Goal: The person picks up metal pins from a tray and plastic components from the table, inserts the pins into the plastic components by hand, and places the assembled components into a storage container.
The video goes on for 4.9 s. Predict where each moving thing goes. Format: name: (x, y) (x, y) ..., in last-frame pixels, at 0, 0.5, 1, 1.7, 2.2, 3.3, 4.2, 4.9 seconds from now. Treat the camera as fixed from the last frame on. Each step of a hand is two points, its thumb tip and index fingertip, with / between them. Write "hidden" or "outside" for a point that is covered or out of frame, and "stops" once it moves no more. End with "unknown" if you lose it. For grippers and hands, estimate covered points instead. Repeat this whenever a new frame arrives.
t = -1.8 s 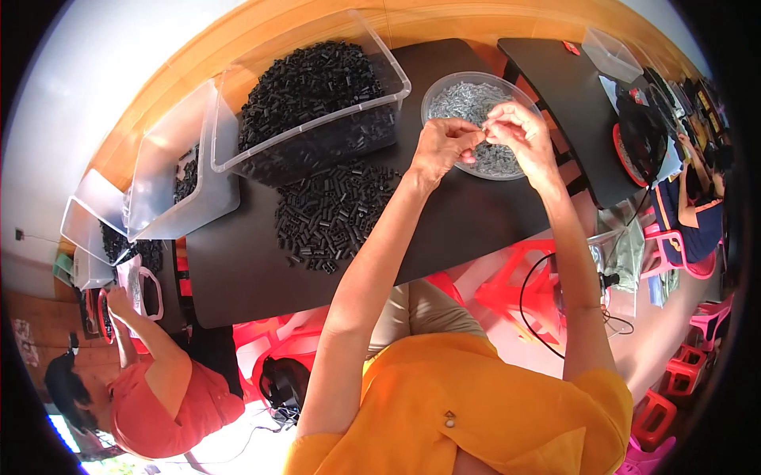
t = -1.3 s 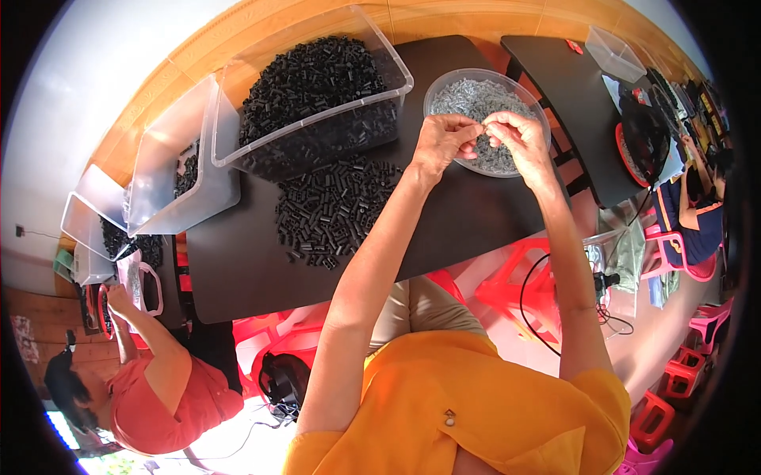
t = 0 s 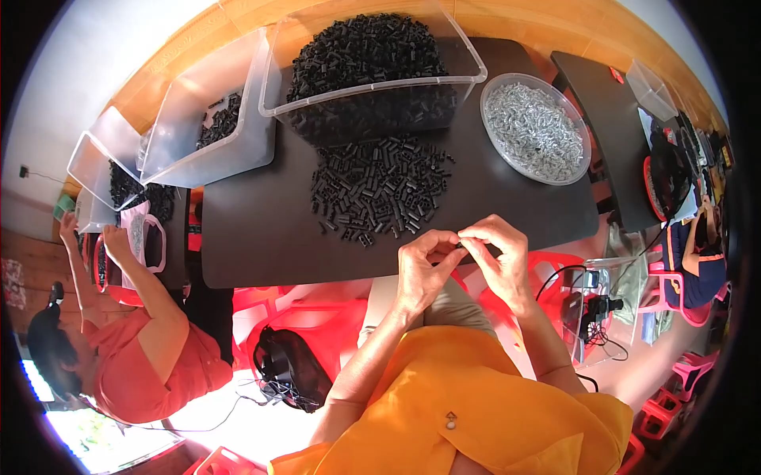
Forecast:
black plastic component: (458, 245) (455, 246) (442, 241) (445, 243) (446, 244) (453, 240) hidden hidden
black plastic component: hidden hidden (449, 175) (448, 238) (448, 242) (457, 242) hidden hidden
left hand: (459, 250)/(457, 239) (452, 252)/(451, 242) (443, 246)/(439, 238) (446, 246)/(443, 237) (447, 249)/(445, 241) (453, 245)/(451, 237) (427, 233)/(427, 228) (375, 204)/(364, 184)
right hand: (468, 237)/(467, 233) (464, 228)/(466, 224) (456, 173)/(455, 167) (456, 231)/(451, 230) (454, 240)/(453, 239) (451, 252)/(469, 233) (448, 263)/(464, 227) (458, 168)/(463, 158)

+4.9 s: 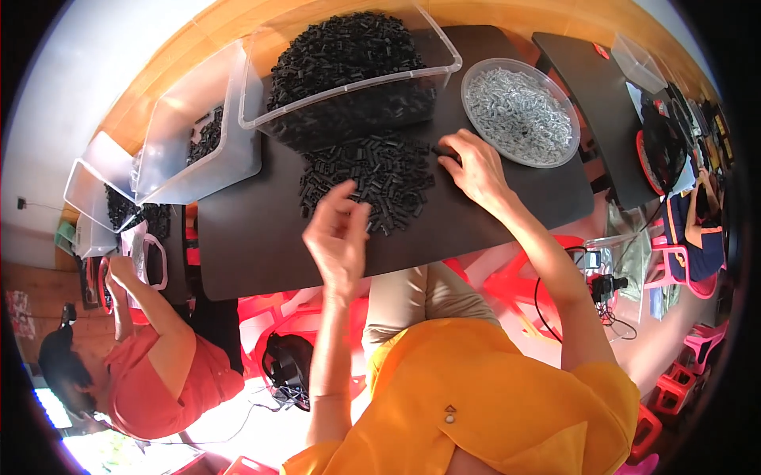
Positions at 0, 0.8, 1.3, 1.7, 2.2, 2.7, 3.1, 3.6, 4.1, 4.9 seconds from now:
black plastic component: hidden (434, 175) (436, 207) (443, 223) (438, 220) (438, 222) (473, 167) (505, 109) (463, 181) (442, 227)
small metal pin: hidden hidden hidden hidden hidden (515, 110) (521, 105) (527, 106) (468, 176) hidden
left hand: (360, 205)/(348, 185) (417, 224)/(412, 213) (428, 221)/(420, 200) (440, 225)/(440, 211) (431, 226)/(431, 213) (431, 228)/(432, 219) (456, 174)/(469, 167) (499, 117)/(509, 108) (460, 186)/(463, 177) (441, 233)/(439, 224)
right hand: (444, 160)/(448, 149) (440, 184)/(438, 168) (445, 213)/(437, 199) (452, 224)/(447, 217) (514, 115)/(513, 113) (514, 113)/(514, 111) (520, 109)/(519, 110) (532, 108)/(529, 109) (475, 175)/(478, 173) (453, 170)/(453, 163)

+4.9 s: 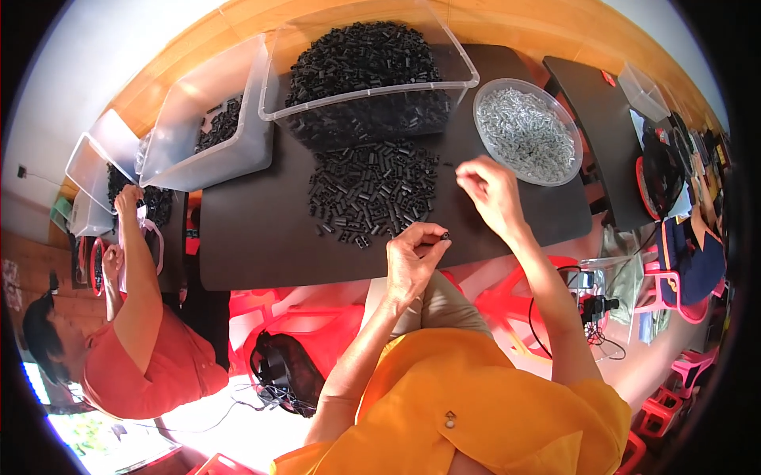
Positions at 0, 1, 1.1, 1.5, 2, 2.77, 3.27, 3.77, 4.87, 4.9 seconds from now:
black plastic component: (446, 236) (442, 234) (442, 235) (442, 236) (441, 236) (446, 233) (448, 241) (212, 104) hidden hidden
black plastic component: (448, 164) (443, 227) (443, 228) (443, 231) (443, 232) (450, 235) (452, 242) (212, 102) hidden hidden
left hand: (444, 242)/(443, 233) (442, 238)/(440, 229) (442, 238)/(441, 230) (444, 240)/(442, 233) (442, 240)/(442, 233) (443, 238)/(443, 230) (444, 240)/(449, 239) (229, 119)/(228, 113) (410, 242)/(408, 237) (410, 243)/(408, 237)
right hand: (461, 182)/(463, 176) (450, 223)/(444, 218) (449, 224)/(444, 218) (449, 227)/(446, 222) (448, 232)/(445, 227) (447, 240)/(458, 224) (443, 246)/(458, 232) (484, 200)/(492, 187) (433, 226)/(433, 216) (434, 225)/(434, 215)

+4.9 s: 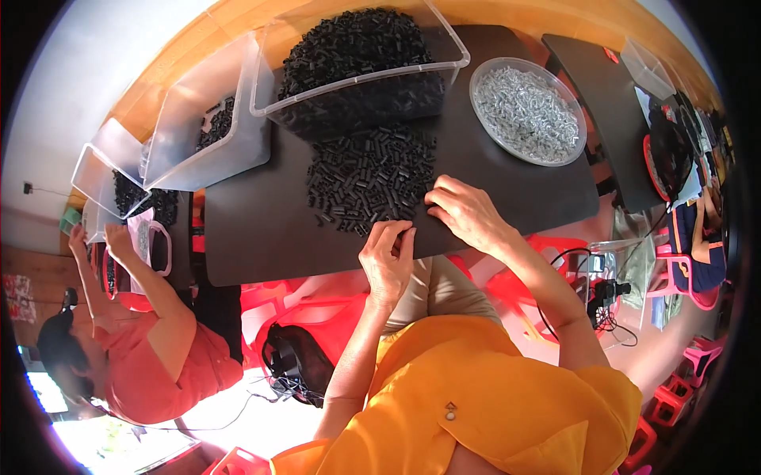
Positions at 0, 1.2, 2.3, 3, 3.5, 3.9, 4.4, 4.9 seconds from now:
black plastic component: (428, 204) (436, 223) (439, 219) (449, 231) (454, 249) (437, 243) stops
small metal pin: hidden (506, 110) (500, 136) (453, 228) hidden hidden hidden hidden
left hand: (410, 230)/(408, 224) (428, 226)/(432, 216) (442, 227)/(436, 210) (451, 239)/(443, 216) (457, 255)/(451, 237) (440, 248)/(435, 237) stops
right hand: (434, 211)/(433, 201) (516, 110)/(515, 108) (505, 133)/(499, 130) (459, 230)/(463, 220) (458, 252)/(465, 243) (446, 193)/(444, 184) (442, 182)/(441, 174) (430, 176)/(430, 170)

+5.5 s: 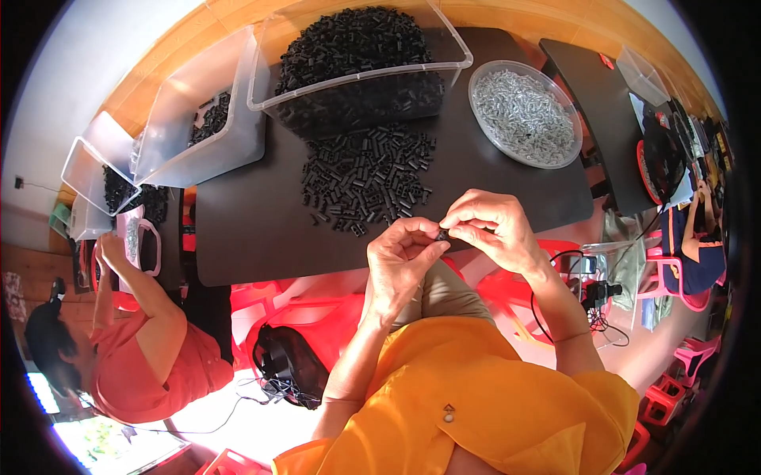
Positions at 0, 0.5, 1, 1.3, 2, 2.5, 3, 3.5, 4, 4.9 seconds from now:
black plastic component: (442, 237) (447, 248) (445, 243) (444, 237) (454, 229) (457, 235) hidden hidden hidden hidden
black plastic component: (444, 232) (456, 248) (448, 243) (447, 232) (461, 234) (465, 240) hidden hidden hidden hidden
black plastic component: hidden hidden hidden hidden hidden hidden hidden (429, 186) (438, 195) (443, 226)
left hand: (443, 244)/(437, 229) (448, 255)/(440, 241) (448, 248)/(439, 235) (445, 243)/(436, 222) (456, 241)/(445, 212) (457, 241)/(456, 234) (244, 128)/(239, 121) (299, 150)/(278, 130) (420, 216)/(417, 197) (442, 231)/(442, 223)
right hand: (453, 229)/(448, 224) (456, 240)/(451, 238) (454, 240)/(450, 238) (453, 235)/(444, 223) (455, 239)/(467, 219) (454, 242)/(467, 231) (477, 204)/(492, 181) (439, 196)/(436, 182) (445, 199)/(443, 190) (508, 108)/(501, 101)

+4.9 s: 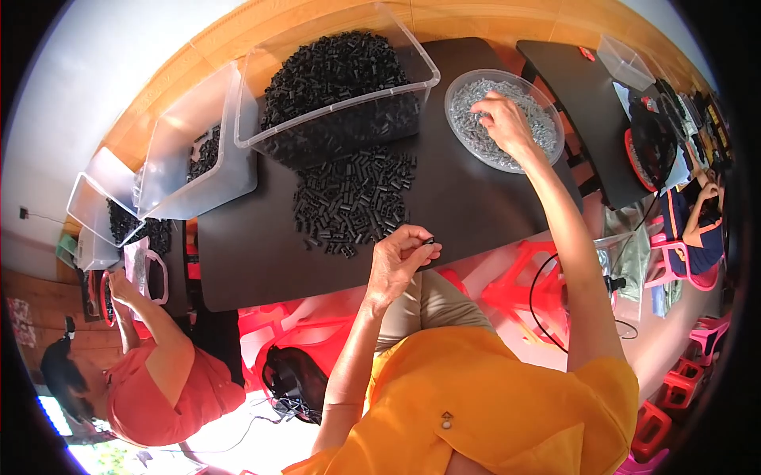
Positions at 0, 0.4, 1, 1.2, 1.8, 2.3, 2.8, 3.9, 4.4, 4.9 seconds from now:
black plastic component: (429, 241) (428, 241) (425, 242) (425, 241) (426, 228) (485, 121) (496, 129) (433, 222) (418, 236) (433, 239)
small metal pin: hidden (485, 116) (491, 110) (495, 114) (499, 109) (500, 122) (502, 127) (435, 219) hidden hidden
left hand: (429, 245)/(429, 238) (426, 246)/(427, 237) (424, 247)/(424, 237) (423, 247)/(424, 236) (424, 233)/(425, 221) (498, 130)/(491, 127) (501, 129)/(498, 132) (433, 229)/(428, 217) (424, 240)/(421, 231) (434, 243)/(431, 236)
right hand: (487, 117)/(480, 111) (484, 115)/(484, 111) (497, 111)/(491, 106) (502, 109)/(496, 106) (503, 108)/(501, 104) (505, 113)/(507, 110) (506, 129)/(502, 117) (440, 218)/(435, 203) (440, 242)/(421, 227) (442, 232)/(437, 231)

